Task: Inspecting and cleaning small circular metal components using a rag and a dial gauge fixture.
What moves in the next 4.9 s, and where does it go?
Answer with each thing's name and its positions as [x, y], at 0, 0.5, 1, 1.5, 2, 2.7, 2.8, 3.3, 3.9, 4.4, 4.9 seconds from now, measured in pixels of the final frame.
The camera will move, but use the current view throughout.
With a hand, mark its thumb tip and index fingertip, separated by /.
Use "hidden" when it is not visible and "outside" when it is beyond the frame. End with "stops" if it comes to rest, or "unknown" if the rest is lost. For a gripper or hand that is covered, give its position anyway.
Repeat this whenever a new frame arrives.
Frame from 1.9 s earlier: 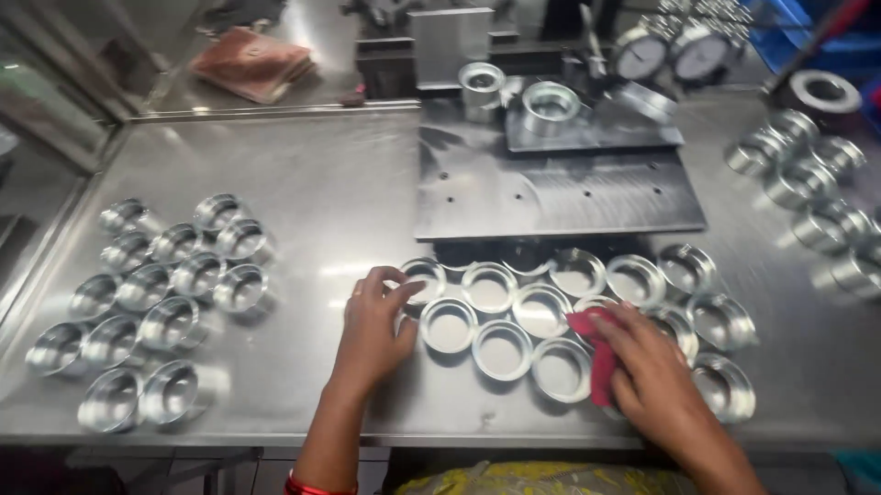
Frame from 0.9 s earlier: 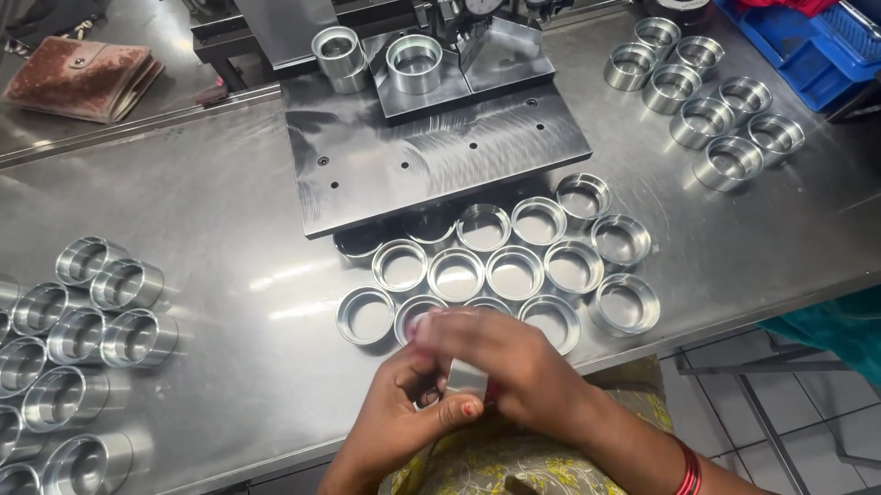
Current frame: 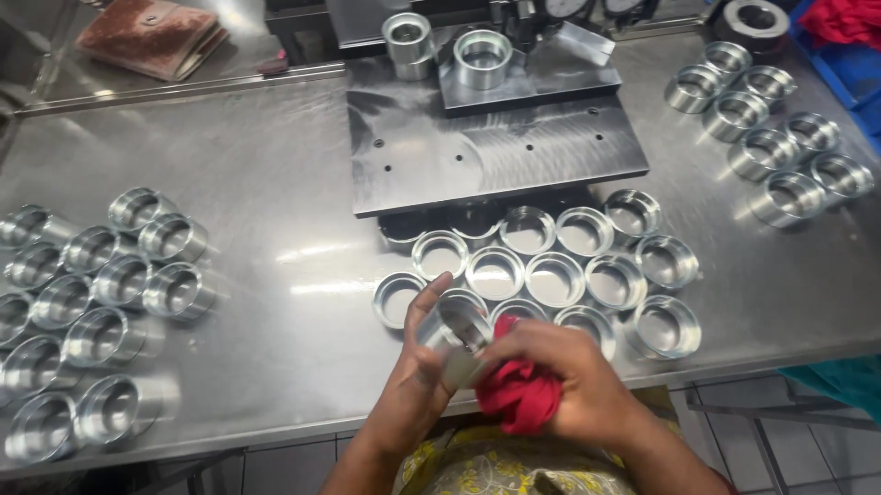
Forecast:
red rag: [518, 389] [524, 326] [445, 354] [481, 357] [552, 382] [458, 382] [449, 384] [500, 318] [435, 346] [454, 333] [547, 362]
shiny metal ring: [456, 338] [351, 341] [267, 343] stops
shiny metal ring: [399, 300] [399, 300] [433, 375] [467, 376] [506, 338] [423, 349] [412, 343] [321, 283] [297, 259] stops
shiny metal ring: [403, 228] [403, 228] [403, 228] [403, 228] [403, 228] [403, 228] [403, 228] [403, 228] [429, 359] [449, 358] [483, 329]
left hand: [419, 344]/[446, 282] [359, 354]/[356, 294] [463, 388]/[461, 373] [512, 404]/[508, 381] [454, 362]/[485, 324] [408, 361]/[408, 300] [393, 340]/[400, 297] [369, 297]/[377, 240] [453, 372]/[451, 358] [484, 392]/[486, 360] [432, 344]/[459, 299]
right hand: [504, 405]/[493, 355] [525, 359]/[526, 270] [476, 361]/[447, 330] [498, 375]/[459, 338] [563, 391]/[533, 333] [468, 393]/[448, 362] [468, 392]/[441, 356] [523, 332]/[499, 283] [461, 353]/[428, 323] [470, 361]/[426, 328] [531, 379]/[517, 326]

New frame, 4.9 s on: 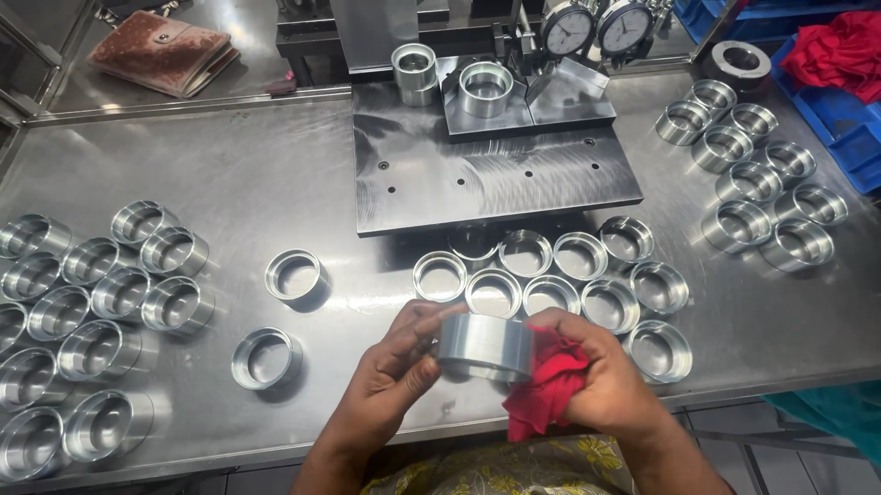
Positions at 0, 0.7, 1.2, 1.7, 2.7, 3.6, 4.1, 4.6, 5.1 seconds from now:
red rag: [548, 382] [560, 343] [489, 382] [490, 353] [542, 357] [512, 345] [562, 387] [532, 385] [562, 359]
shiny metal ring: [486, 348] [321, 347] stops
shiny metal ring: [452, 331] [452, 331] [482, 396] [512, 386] [425, 343] [368, 314] stops
shiny metal ring: [439, 276] [439, 276] [439, 276] [439, 276] [439, 276] [515, 377] [513, 357] [472, 362] [397, 355]
left hand: [437, 362]/[462, 317] [388, 380]/[420, 327] [504, 416]/[503, 396] [523, 427]/[513, 398] [444, 366]/[423, 297] [518, 429]/[513, 406] [506, 403]/[508, 384] [493, 396]/[482, 318] [462, 345]/[492, 304]
right hand: [531, 399]/[518, 345] [567, 363]/[545, 303] [496, 385]/[466, 355] [525, 388]/[475, 343] [528, 368]/[517, 317] [509, 377]/[485, 323] [557, 386]/[512, 340] [519, 400]/[501, 351] [566, 368]/[557, 310]

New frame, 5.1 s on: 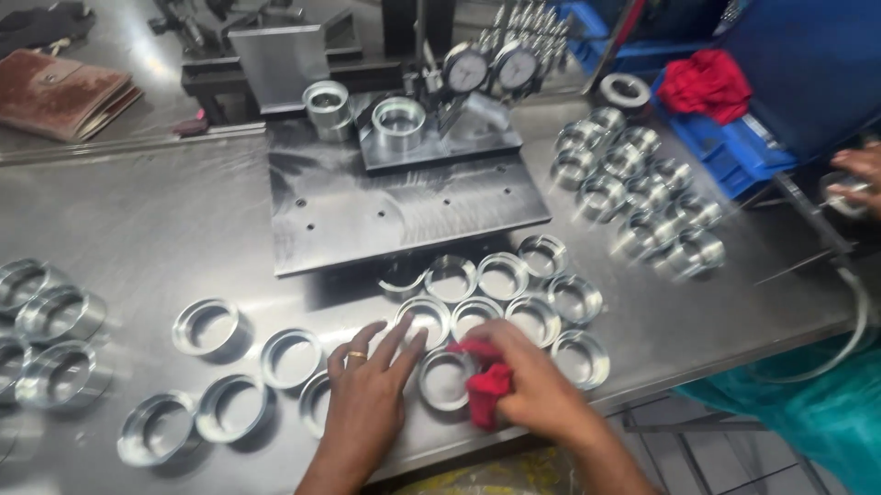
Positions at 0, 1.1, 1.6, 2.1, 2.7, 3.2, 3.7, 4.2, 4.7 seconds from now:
red rag: [486, 382] [442, 371] [496, 403] [485, 393] [434, 391] [437, 381] [484, 388] [415, 354] [459, 393]
shiny metal ring: [423, 323] [439, 401] [431, 366] [332, 325] [322, 305] stops
shiny metal ring: [402, 275] [402, 275] [402, 275] [402, 275] [418, 409] [438, 410] [415, 362] [369, 333] [367, 331]
shiny metal ring: [447, 378] [447, 378] [447, 378] [447, 378] [447, 378] [447, 378] [447, 378] [443, 394] [442, 406]
left hand: [390, 383]/[416, 337] [444, 457]/[435, 435] [390, 381]/[411, 317] [373, 350]/[373, 286] [435, 424]/[436, 405] [446, 449]/[440, 421] [367, 384]/[383, 330] [423, 434]/[434, 411] [453, 440]/[448, 421]
right hand: [490, 391]/[477, 335] [447, 404]/[421, 368] [478, 419]/[470, 365] [467, 414]/[471, 349] [432, 398]/[397, 361] [438, 410]/[401, 369] [472, 394]/[449, 355] [423, 353]/[396, 331] [444, 405]/[410, 363]

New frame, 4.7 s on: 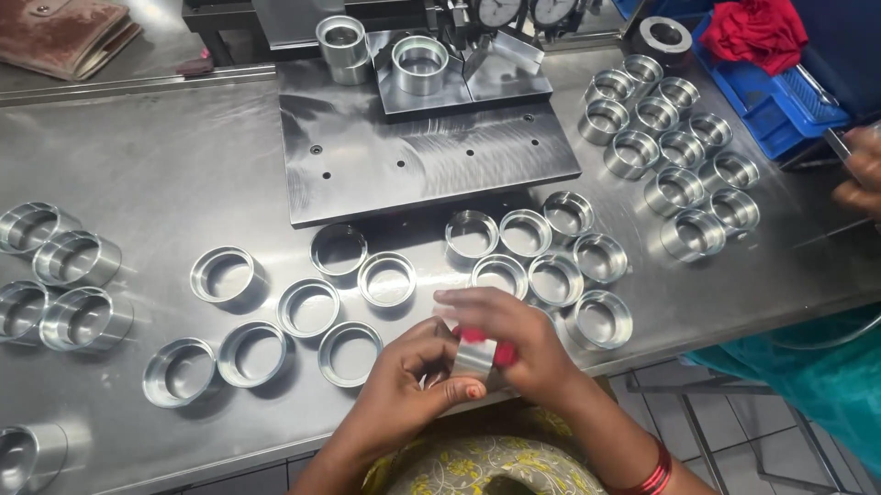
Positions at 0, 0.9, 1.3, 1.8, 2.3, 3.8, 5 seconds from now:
red rag: [490, 345] [563, 363] [474, 373] [569, 334] [525, 330] [526, 309] [561, 320]
shiny metal ring: [180, 373] [180, 373] [180, 373] [180, 373] [180, 373] [180, 373] [125, 390]
shiny metal ring: [224, 276] [224, 276] [224, 276] [224, 276] [224, 276] [224, 276] [172, 304]
shiny metal ring: [253, 355] [253, 355] [253, 355] [253, 355] [253, 355] [253, 355] [195, 394]
shiny metal ring: [308, 308] [308, 308] [308, 308] [308, 308] [308, 308] [308, 308] [225, 322]
shiny metal ring: [339, 250] [339, 250] [339, 250] [339, 250] [339, 250] [339, 250] [219, 256]
shiny metal ring: [387, 281] [387, 281] [387, 281] [387, 281] [387, 281] [387, 281] [278, 271]
shiny metal ring: [472, 357] [487, 330] [445, 336] [410, 333] [410, 333] [410, 333] [328, 334]
shiny metal ring: [498, 278] [498, 278] [498, 278] [485, 291] [500, 351] [445, 289] [325, 274]
shiny metal ring: [536, 338] [536, 338] [536, 338] [536, 338] hidden [514, 334] [500, 349]
left hand: [483, 392]/[477, 372] [440, 347]/[460, 298] [397, 326]/[420, 283] [485, 333]/[483, 319] [504, 405]/[494, 379] [339, 333]/[346, 287] [325, 322]/[318, 272]
right hand: [472, 356]/[440, 312] [547, 377]/[522, 325] [467, 376]/[456, 353] [580, 358]/[549, 296] [496, 352]/[468, 302] [527, 318]/[505, 279] [558, 324]/[537, 290]

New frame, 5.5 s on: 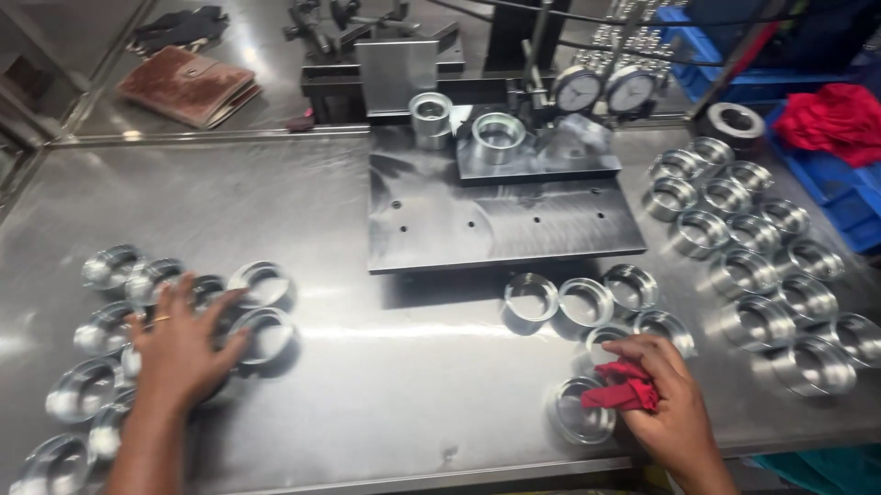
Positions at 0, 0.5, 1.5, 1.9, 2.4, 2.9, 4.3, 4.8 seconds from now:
red rag: [622, 388] [703, 362] [591, 349] [556, 446] [552, 459] [617, 456] [534, 416] [542, 426]
shiny metal ring: [262, 337] [233, 346] [145, 374] stops
shiny metal ring: [262, 286] [240, 294] [176, 317] stops
shiny metal ring: [530, 298] [530, 298] [469, 363] [548, 432] [546, 426] [561, 392] [402, 344] [402, 344]
shiny metal ring: [585, 302] [585, 302] [585, 302] [585, 302] [585, 302] [585, 302] [517, 416] [529, 434]
right hand: [616, 393]/[608, 349] [707, 375]/[687, 333] [604, 373]/[566, 313] [518, 420]/[495, 375] [535, 425]/[512, 375] [581, 447]/[582, 400] [531, 417]/[518, 378] [514, 433]/[501, 395]

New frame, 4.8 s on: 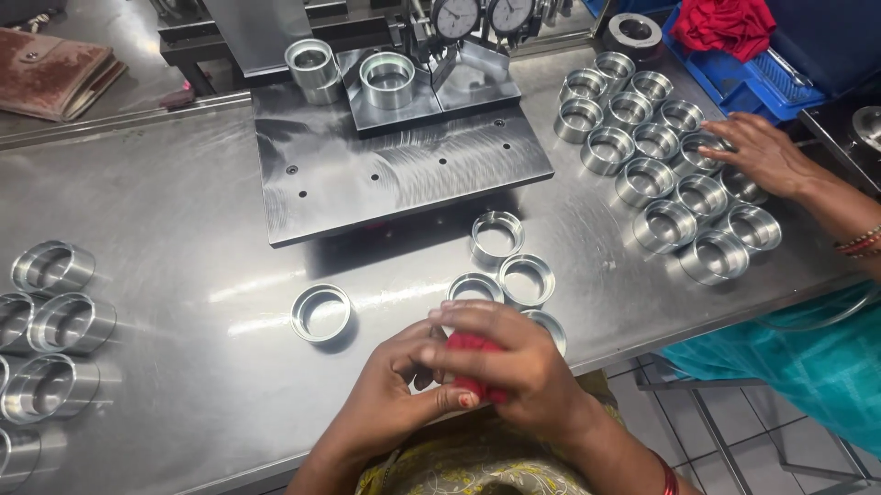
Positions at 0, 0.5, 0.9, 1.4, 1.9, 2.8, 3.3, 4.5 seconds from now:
red rag: [475, 364] [550, 374] [525, 331] [542, 323] [498, 329] [573, 341] [463, 312] [560, 365]
shiny metal ring: [447, 374] [480, 327] [419, 337] [369, 341] stops
shiny metal ring: [475, 292] [475, 292] [475, 292] [462, 303] [498, 356] [487, 317] [420, 283] [428, 282]
shiny metal ring: [480, 365] [480, 365] [480, 365] [480, 365] [480, 365] [480, 365] [476, 363] [497, 342]
left hand: [476, 401]/[464, 384] [432, 340]/[457, 304] [452, 339]/[425, 288] [439, 329]/[453, 315] [491, 404]/[482, 388] [443, 338]/[460, 289] [455, 392]/[458, 380] [467, 371]/[473, 358]
right hand: [452, 376]/[428, 342] [531, 382]/[518, 324] [522, 348]/[495, 297] [566, 331]/[524, 281] [475, 351]/[452, 308] [526, 364]/[517, 322] [462, 316]/[447, 286] [526, 376]/[510, 337]

